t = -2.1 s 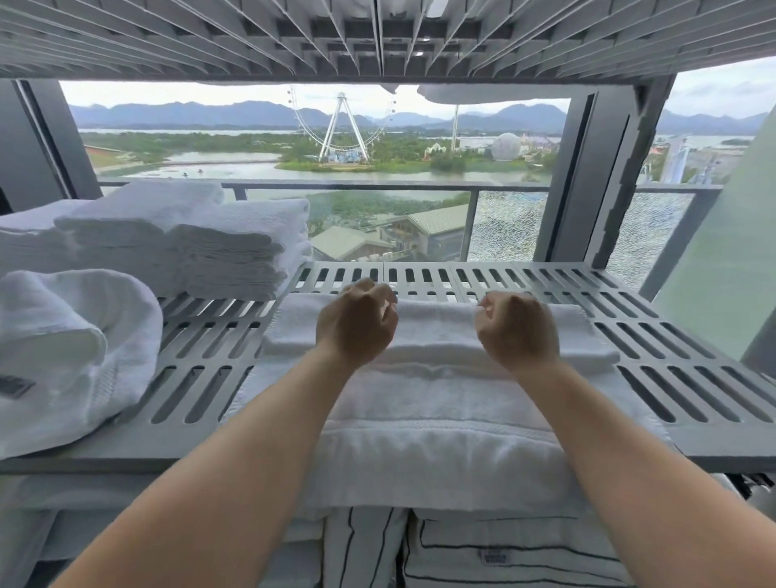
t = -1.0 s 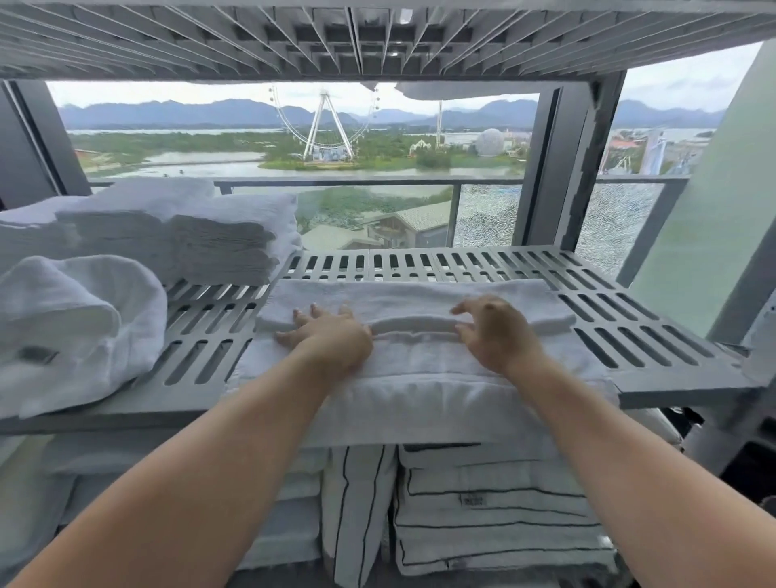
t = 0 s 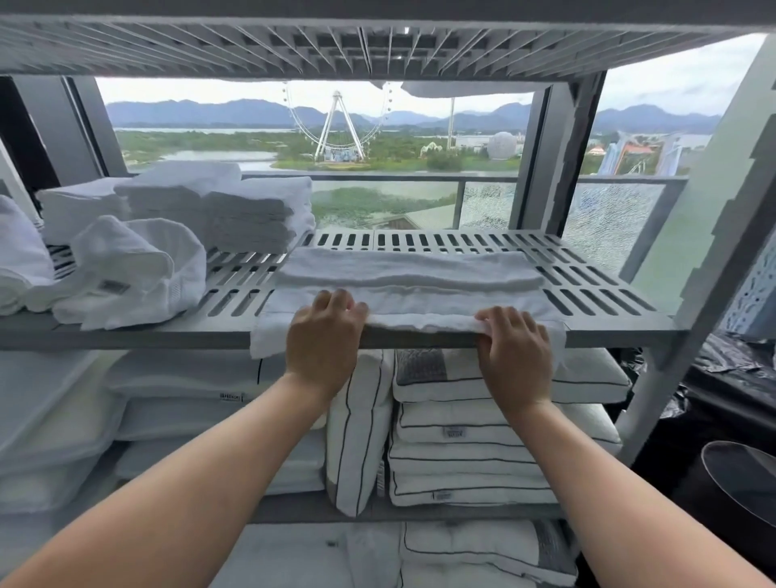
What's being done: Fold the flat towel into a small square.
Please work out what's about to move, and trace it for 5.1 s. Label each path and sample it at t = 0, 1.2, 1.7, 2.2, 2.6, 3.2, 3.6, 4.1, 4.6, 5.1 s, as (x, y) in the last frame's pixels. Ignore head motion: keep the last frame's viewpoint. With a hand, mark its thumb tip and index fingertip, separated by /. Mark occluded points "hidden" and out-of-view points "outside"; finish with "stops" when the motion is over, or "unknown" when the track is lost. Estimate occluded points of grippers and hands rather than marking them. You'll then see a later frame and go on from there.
white hand towel: (412, 297) (415, 278) (418, 290) (385, 277) (395, 274) (405, 267) (426, 265) (382, 272) (339, 271) (362, 253)
left hand: (334, 328)/(351, 320) (358, 251)/(358, 254) (394, 241)/(412, 241) (465, 255)/(467, 260) (485, 270)/(471, 257) (483, 266)/(472, 260) (427, 270)/(414, 254) (333, 256)/(334, 254) (302, 224)/(315, 251) (283, 216)/(305, 232)
right hand: (488, 331)/(485, 322) (477, 254)/(470, 259) (459, 249)/(461, 258) (500, 253)/(533, 263) (504, 258)/(514, 268) (506, 248)/(530, 234) (489, 215)/(507, 205) (390, 197)/(404, 185) (323, 241)/(329, 233) (319, 228)/(327, 217)

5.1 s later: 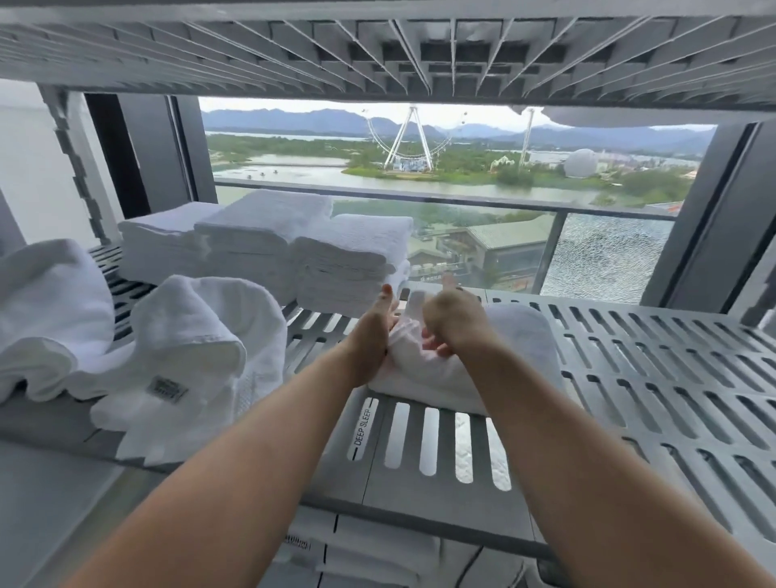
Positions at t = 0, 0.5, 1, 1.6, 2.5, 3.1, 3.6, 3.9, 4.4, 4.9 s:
white hand towel: (491, 346) (489, 357) (478, 349) (458, 349) (402, 393) (372, 371) (340, 275) (335, 220) (333, 182) (343, 189)
left hand: (390, 285)/(412, 301) (374, 282)/(403, 306) (424, 257)/(443, 279) (425, 319)/(451, 321) (387, 405)/(400, 357) (359, 397)/(373, 324) (329, 311)/(340, 244) (325, 260)/(336, 201) (324, 219)/(330, 167) (332, 212)/(332, 177)
right hand: (437, 305)/(444, 285) (401, 328)/(403, 314) (392, 335)/(405, 323) (414, 355)/(429, 364) (436, 400)/(482, 378) (431, 395)/(455, 342) (381, 307)/(412, 256) (367, 254)/(393, 208) (368, 210)/(384, 168) (378, 208)/(387, 177)

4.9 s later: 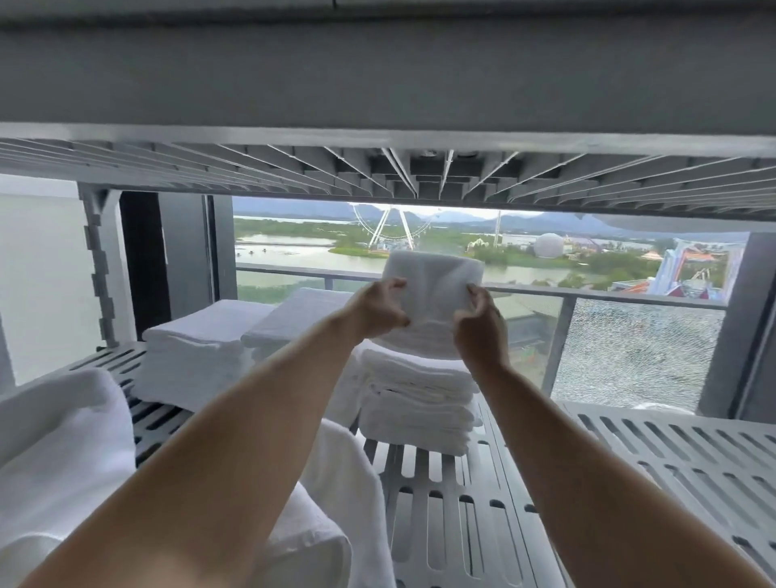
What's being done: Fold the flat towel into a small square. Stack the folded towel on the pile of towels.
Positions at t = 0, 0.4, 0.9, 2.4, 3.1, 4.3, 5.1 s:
white hand towel: (430, 301) (422, 315) (426, 311) (420, 315) stops
white hand towel with label: (333, 515) (333, 515) (333, 515) (321, 515) (334, 502) (718, 524) outside
left hand: (409, 323)/(403, 282) (403, 315)/(382, 312) (407, 313)/(411, 304) (340, 411)/(320, 399) (286, 539)/(283, 465) outside outside
right hand: (465, 320)/(469, 285) (456, 325)/(457, 311) (452, 331)/(447, 315) (361, 452)/(373, 454) (335, 562)/(332, 517) outside outside

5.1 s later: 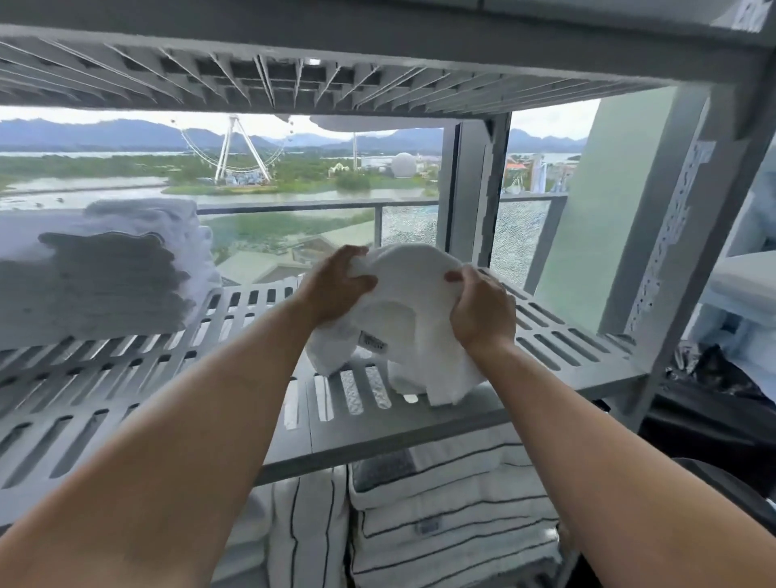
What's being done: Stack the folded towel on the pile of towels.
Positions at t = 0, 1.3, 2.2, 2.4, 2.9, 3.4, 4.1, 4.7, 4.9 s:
white hand towel with label: (406, 318) (373, 304) (372, 297) (372, 296) (369, 301) (376, 297) (381, 303) (377, 309) (373, 305)
left hand: (373, 280)/(367, 252) (349, 312)/(331, 293) (342, 294)/(332, 286) (343, 291)/(339, 287) (340, 296)/(341, 293) (349, 313)/(329, 312) (341, 321)/(333, 312) (322, 324)/(338, 290) (327, 318)/(336, 285)
right hand: (472, 296)/(454, 275) (375, 320)/(392, 289) (395, 303)/(390, 291) (393, 302)/(387, 300) (395, 303)/(391, 301) (406, 286)/(404, 299) (416, 303)/(423, 309) (415, 318)/(416, 310) (412, 304)/(415, 270)

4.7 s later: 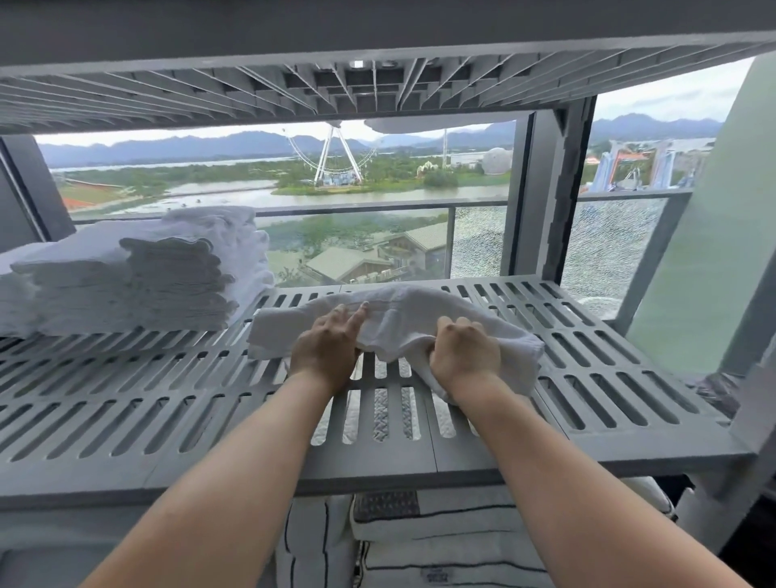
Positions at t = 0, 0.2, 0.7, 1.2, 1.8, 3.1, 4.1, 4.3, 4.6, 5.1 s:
white hand towel with label: (400, 325) (400, 320) (400, 267) (392, 274) (389, 306) (355, 333) (340, 341) (334, 340) (333, 343) (362, 353)
left hand: (342, 337)/(362, 302) (350, 329)/(363, 296) (344, 253)/(355, 250) (339, 286)/(362, 290) (297, 340)/(310, 343) (216, 370)/(247, 365) (229, 371)/(237, 374) (223, 377)/(224, 379) (229, 381)/(216, 391) (258, 333)/(252, 347)
right hand: (439, 339)/(444, 330) (441, 322)/(448, 284) (431, 256)/(436, 249) (442, 282)/(434, 287) (447, 344)/(448, 347) (392, 384)/(395, 381) (273, 384)/(274, 385) (264, 387)/(268, 389) (257, 393)/(268, 404) (287, 336)/(298, 354)

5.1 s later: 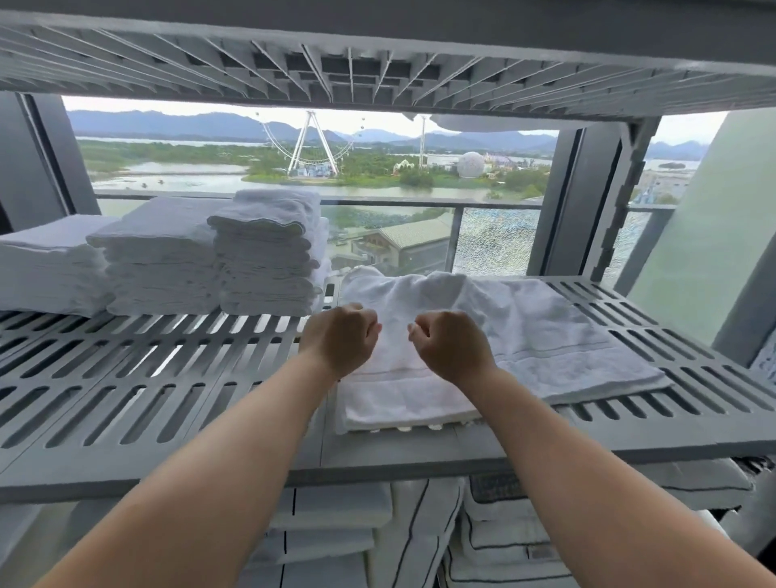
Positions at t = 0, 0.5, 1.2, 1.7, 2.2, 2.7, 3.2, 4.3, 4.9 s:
white hand towel with label: (491, 342) (467, 349) (452, 350) (451, 340) (463, 351) (465, 360) (466, 361) (471, 350) (473, 366)
left hand: (378, 319)/(367, 333) (388, 304)/(368, 324) (363, 281)/(383, 271) (356, 229)/(359, 225) (376, 291)/(380, 280) (374, 277)/(380, 276) (438, 295)/(430, 292) (515, 355)/(483, 333) (677, 428)/(666, 414)
right hand: (414, 323)/(420, 341) (419, 262)/(411, 264) (410, 299)/(408, 301) (406, 263)/(408, 265) (434, 265)/(428, 264) (469, 283)/(470, 276) (487, 303)/(490, 307) (555, 352)/(557, 341) (716, 431)/(711, 412)

